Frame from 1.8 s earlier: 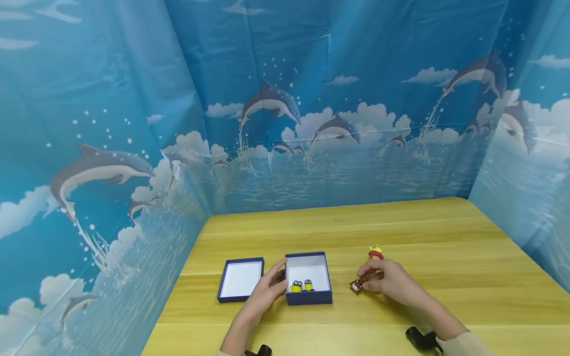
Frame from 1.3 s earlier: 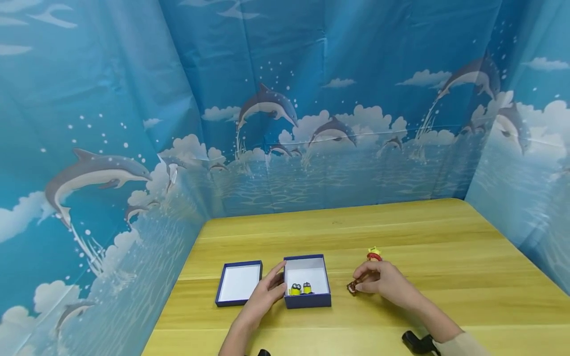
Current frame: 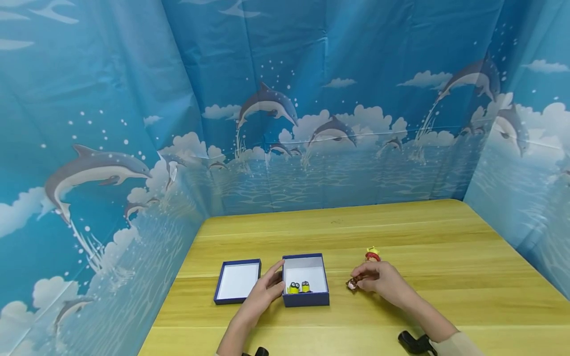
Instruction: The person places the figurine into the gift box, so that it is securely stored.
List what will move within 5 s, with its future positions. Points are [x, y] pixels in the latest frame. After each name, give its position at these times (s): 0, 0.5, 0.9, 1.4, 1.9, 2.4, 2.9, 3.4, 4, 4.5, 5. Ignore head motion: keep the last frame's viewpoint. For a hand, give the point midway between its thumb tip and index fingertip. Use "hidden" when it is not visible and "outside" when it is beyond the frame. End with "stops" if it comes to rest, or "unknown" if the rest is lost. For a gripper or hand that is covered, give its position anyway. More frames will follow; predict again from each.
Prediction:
small brown figurine: [352, 285] [352, 287] [350, 287] [349, 281] [342, 274] [332, 272] [328, 270] [320, 269] [314, 275] [315, 281] [316, 284]
right hand: [363, 279] [361, 282] [359, 280] [356, 272] [348, 261] [340, 261] [337, 259] [328, 259] [321, 265] [319, 269] [317, 272]

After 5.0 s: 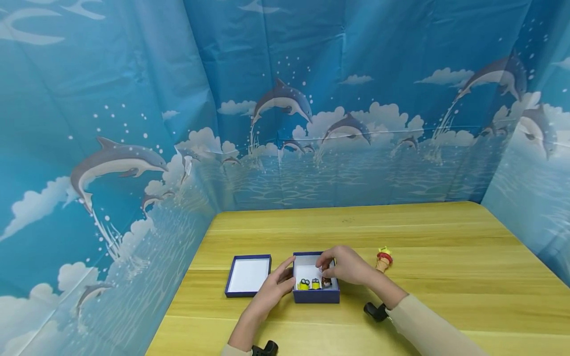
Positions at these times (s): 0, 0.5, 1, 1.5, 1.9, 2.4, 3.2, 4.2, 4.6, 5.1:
right hand: [328, 270] [326, 269] [326, 271] [329, 273] [331, 280] [331, 283] [331, 266] [355, 248] [372, 244] [389, 242]

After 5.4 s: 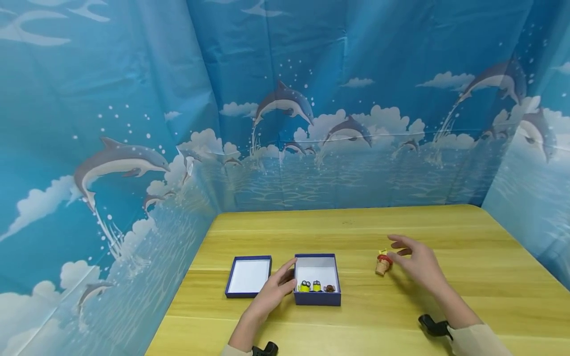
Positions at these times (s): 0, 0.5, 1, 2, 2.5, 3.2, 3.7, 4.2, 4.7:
right hand: [396, 245] [393, 254] [389, 256] [392, 260] [390, 258] [390, 252] [388, 252] [384, 254] [379, 257]

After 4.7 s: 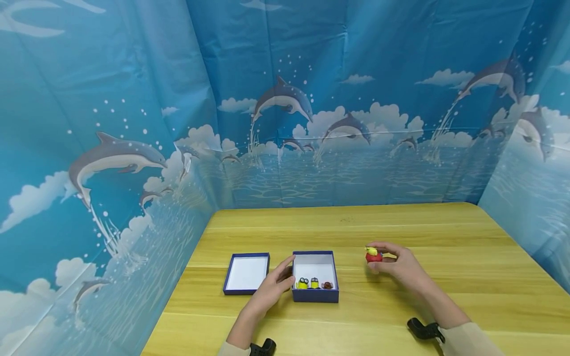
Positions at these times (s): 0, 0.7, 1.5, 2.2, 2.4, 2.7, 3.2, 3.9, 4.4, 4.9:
red and yellow ice cream cone figurine: [374, 257] [370, 258] [365, 258] [357, 255] [352, 254] [348, 254] [339, 253] [326, 255] [320, 256] [317, 262]
right hand: [377, 255] [372, 257] [367, 257] [360, 255] [357, 254] [351, 254] [343, 253] [331, 255] [326, 256] [322, 262]

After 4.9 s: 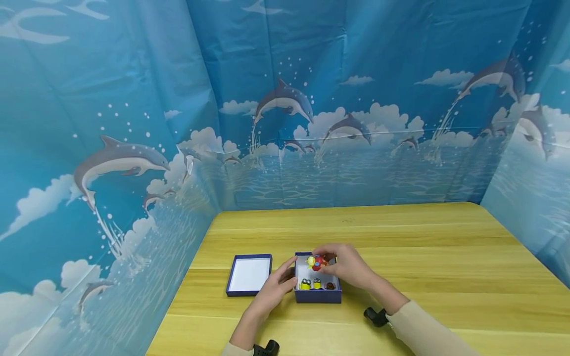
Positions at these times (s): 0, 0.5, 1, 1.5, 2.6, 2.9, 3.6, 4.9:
right hand: [324, 262] [320, 267] [319, 266] [319, 268] [322, 268] [322, 269] [322, 268] [314, 255]

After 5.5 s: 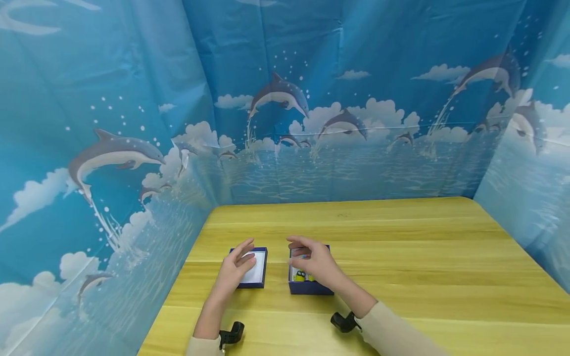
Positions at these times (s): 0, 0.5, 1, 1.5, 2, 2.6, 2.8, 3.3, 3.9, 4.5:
blue gift box lid with white interior: [248, 267] [248, 267] [248, 267] [248, 267] [246, 267] [244, 263] [243, 261] [248, 254] [256, 247] [265, 242]
left hand: [263, 249] [247, 250] [235, 252] [233, 260] [235, 264] [233, 263] [231, 262] [233, 255] [242, 250] [251, 243]
right hand: [295, 249] [282, 253] [264, 265] [261, 273] [266, 272] [267, 270] [267, 268] [274, 260] [283, 252] [293, 246]

